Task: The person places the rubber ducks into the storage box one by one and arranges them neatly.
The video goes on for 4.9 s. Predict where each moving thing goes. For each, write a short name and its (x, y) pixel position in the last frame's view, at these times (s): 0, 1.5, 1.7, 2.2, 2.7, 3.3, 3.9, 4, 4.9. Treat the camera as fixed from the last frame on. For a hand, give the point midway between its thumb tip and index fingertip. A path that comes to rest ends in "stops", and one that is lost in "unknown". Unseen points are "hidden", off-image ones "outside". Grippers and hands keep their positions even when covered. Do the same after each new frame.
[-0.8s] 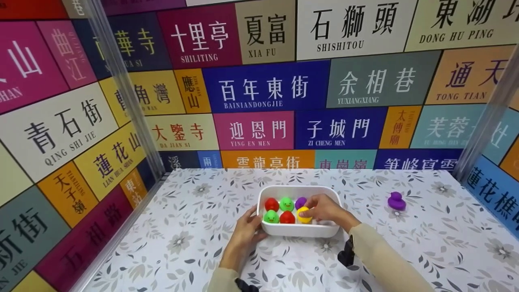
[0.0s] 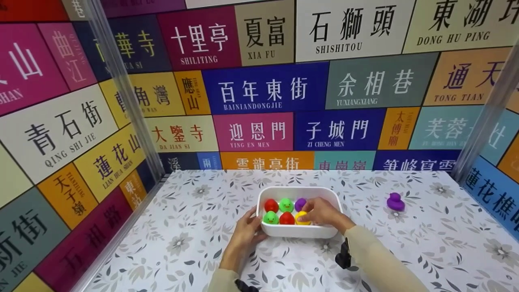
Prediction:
purple rubber duck: (396, 203) (396, 203) (396, 203) (395, 203) (393, 202) (390, 198) (379, 191) (377, 191) (357, 193)
right hand: (306, 213) (395, 183) (400, 184) (403, 186) (398, 189) (394, 186) (382, 180) (380, 179) (360, 183)

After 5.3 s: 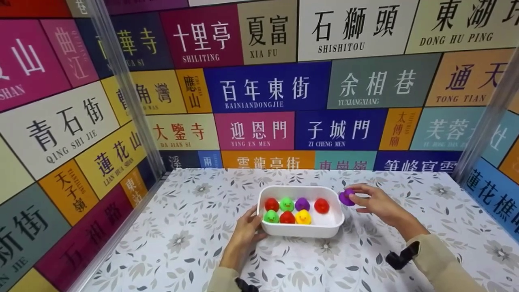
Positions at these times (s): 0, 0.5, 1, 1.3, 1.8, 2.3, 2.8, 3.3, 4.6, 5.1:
purple rubber duck: (347, 198) (336, 201) (333, 200) (332, 202) (333, 204) (334, 205) (332, 210) (330, 215) (328, 217) (325, 218)
right hand: (351, 188) (340, 193) (338, 192) (336, 193) (336, 196) (338, 196) (335, 204) (334, 209) (329, 211) (329, 212)

